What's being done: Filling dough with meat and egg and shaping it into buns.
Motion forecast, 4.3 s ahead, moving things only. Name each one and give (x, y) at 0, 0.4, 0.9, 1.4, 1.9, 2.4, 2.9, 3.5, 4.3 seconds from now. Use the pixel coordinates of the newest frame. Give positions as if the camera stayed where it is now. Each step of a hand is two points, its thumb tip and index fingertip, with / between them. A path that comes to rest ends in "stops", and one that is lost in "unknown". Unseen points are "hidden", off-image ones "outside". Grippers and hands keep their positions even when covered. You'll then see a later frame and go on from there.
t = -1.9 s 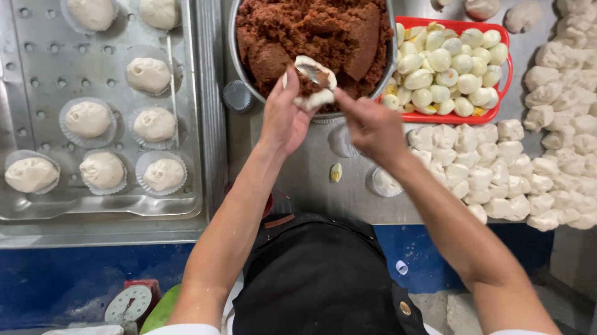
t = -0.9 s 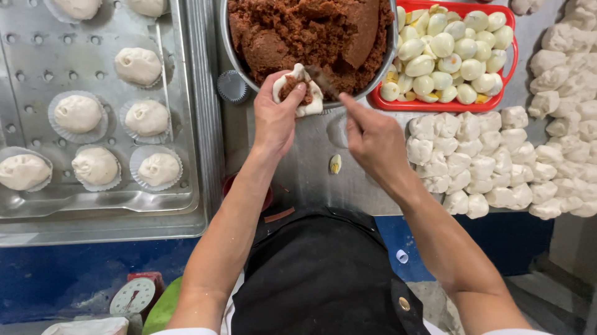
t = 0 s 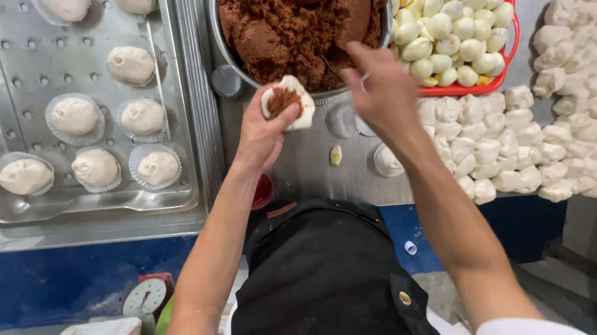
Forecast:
white dough bun wrapper: (288, 102) (305, 147) (313, 150) (317, 156) (313, 136) (323, 156) (329, 162) (322, 156) (328, 150)
metal spoon: (338, 73) (354, 84) stops
boiled egg wedge: (336, 154) (339, 147) (320, 146) (318, 155) (316, 142) (321, 160) hidden hidden (326, 154)
left hand: (294, 105)/(287, 84) (296, 140)/(303, 132) (309, 145)/(316, 134) (319, 158)/(320, 136) (321, 148)/(306, 119) (325, 167)/(322, 137) (333, 166)/(339, 144) (327, 169)/(317, 111) (310, 151)/(316, 129)
right hand: (352, 68)/(351, 64) (337, 148)/(344, 140) (328, 149)/(330, 141) (342, 153)/(343, 138) (334, 154)/(337, 147) (350, 164)/(355, 155) (345, 165)/(346, 151) (337, 165)/(336, 150) (338, 159)/(344, 148)

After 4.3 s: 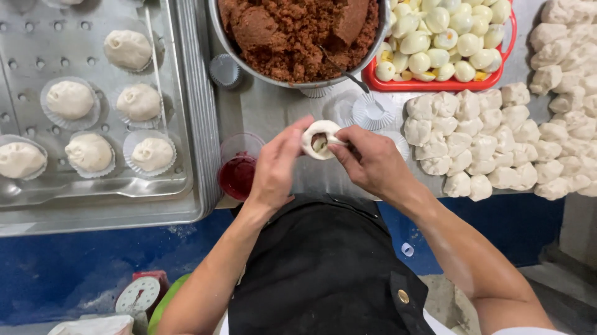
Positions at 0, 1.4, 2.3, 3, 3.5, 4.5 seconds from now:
white dough bun wrapper: (322, 140) (321, 151) (322, 164) (362, 146) (339, 117) (344, 157)
white paper bun liner: (341, 109) (341, 109) (341, 109) (341, 109) (336, 116) (348, 156)
left hand: (303, 140)/(309, 119) (274, 142)/(327, 127) (311, 153)/(329, 128) (336, 148)/(328, 128) (308, 126)/(311, 130) (317, 132)/(326, 134)
right hand: (332, 149)/(337, 138) (340, 155)/(350, 133) (335, 169)/(336, 159) (357, 157)/(366, 131) (341, 127)/(341, 103) (417, 126)/(436, 117)

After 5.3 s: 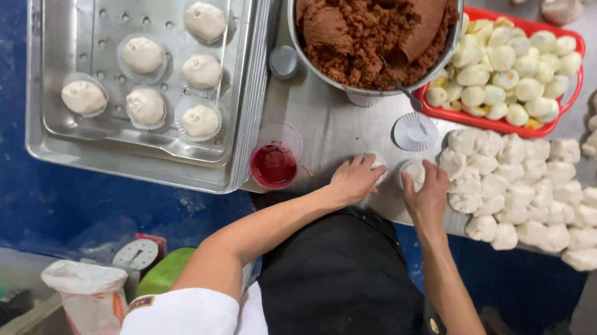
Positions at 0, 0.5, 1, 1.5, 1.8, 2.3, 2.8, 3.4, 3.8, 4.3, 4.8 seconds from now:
white dough bun wrapper: (454, 195) (462, 179) (449, 167) (413, 185) (384, 186) (335, 179) (350, 173) (312, 120) (340, 96) (357, 71) (346, 77)
metal spoon: (401, 87) (401, 87) (401, 87) (401, 87) (401, 87) (401, 87) (395, 81) (379, 80) (397, 78) (382, 79) (397, 72)
left hand: (375, 193)/(384, 170) (382, 188)/(390, 157) (452, 163)/(467, 143) (434, 115)/(496, 129) (407, 124)/(475, 117) (337, 111)/(373, 118) (356, 177)/(363, 178) (310, 107)/(316, 101) (332, 73)/(347, 71) (359, 56)/(362, 44) (353, 69)/(353, 53)
right hand: (405, 175)/(425, 161) (460, 175)/(479, 168) (454, 179)/(471, 174) (463, 222)/(498, 191) (445, 174)/(501, 124) (356, 194)/(368, 168) (395, 82)/(406, 70) (387, 82)/(385, 84) (410, 93)/(401, 93) (396, 105)/(398, 86) (404, 98)/(408, 81)

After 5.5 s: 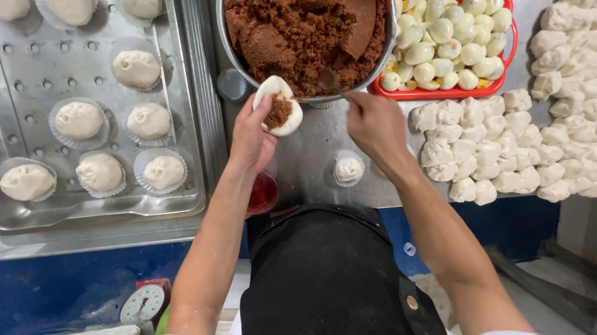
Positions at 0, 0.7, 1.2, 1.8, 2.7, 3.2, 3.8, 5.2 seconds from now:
white dough bun wrapper: (278, 107) (313, 90) (270, 116) (312, 86) (308, 88) (303, 92) (305, 97) (294, 127)
metal spoon: (340, 90) (352, 83) (341, 78) (342, 87) (340, 97) (342, 99) (340, 104) (345, 99)
left hand: (266, 96)/(277, 86) (305, 80)/(313, 72) (262, 106)/(268, 96) (292, 68)/(310, 60) (306, 78)/(307, 68) (302, 83)/(304, 72) (305, 88)/(309, 78) (276, 116)/(295, 108)
right hand: (356, 102)/(350, 92) (372, 101)/(365, 93) (356, 83)/(350, 75) (362, 109)/(355, 97) (359, 122)/(356, 104) (365, 124)/(360, 105) (364, 126)/(359, 110) (389, 110)/(407, 91)

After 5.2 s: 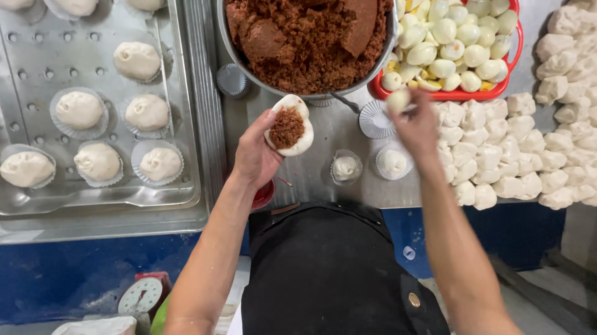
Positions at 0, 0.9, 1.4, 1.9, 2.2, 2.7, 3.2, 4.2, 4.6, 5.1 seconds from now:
white dough bun wrapper: (289, 126) (284, 147) (273, 143) (275, 142) (274, 142) (294, 144) (298, 155) (304, 162) (308, 161) (309, 131)
boiled egg wedge: (398, 100) (308, 135) (314, 129) (315, 126) (314, 120) (295, 136) (297, 148) (302, 154) (303, 154) (298, 132)
left hand: (271, 113)/(291, 107) (280, 137)/(286, 131) (267, 134)/(274, 127) (268, 133)/(275, 127) (269, 132)/(275, 126) (293, 139)/(298, 128) (297, 151)/(306, 135) (309, 168)/(317, 146) (310, 168)/(317, 140) (311, 141)/(307, 112)
right hand: (387, 110)/(406, 92) (313, 143)/(314, 132) (313, 138)/(320, 124) (320, 135)/(322, 117) (311, 123)/(311, 117) (304, 146)/(307, 136) (317, 153)/(311, 139) (318, 170)/(313, 159) (322, 162)/(317, 143) (325, 155)/(331, 139)

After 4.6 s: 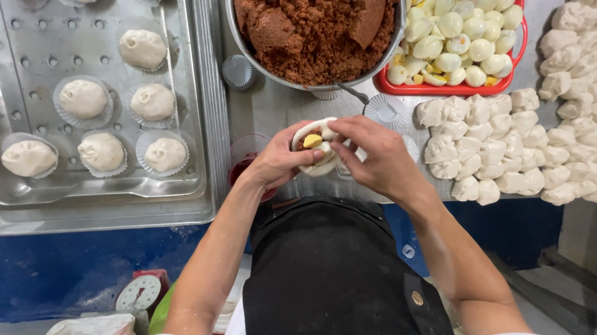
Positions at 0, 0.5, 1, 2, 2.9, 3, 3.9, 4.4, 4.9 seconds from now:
white dough bun wrapper: (318, 147) (320, 117) (323, 128) (328, 149) (334, 134) (332, 140) (336, 142) (343, 153) (338, 140)
boiled egg wedge: (312, 140) (308, 119) (316, 132) (330, 154) (336, 137) (335, 145) hidden hidden hidden
left hand: (320, 154)/(327, 127) (322, 127)/(318, 98) (327, 141)/(328, 112) (329, 144)/(344, 129) (330, 142)/(335, 113) (332, 147)/(340, 120) (315, 139)/(330, 119) (328, 155)/(349, 135) (300, 127)/(335, 115)
right hand: (333, 147)/(328, 128) (336, 142)/(342, 125) (344, 139)/(351, 134) (345, 154)/(345, 139) (345, 149)/(354, 134) (343, 151)/(349, 138) (345, 150)/(349, 140) (356, 157)/(365, 134) (356, 147)/(361, 137)

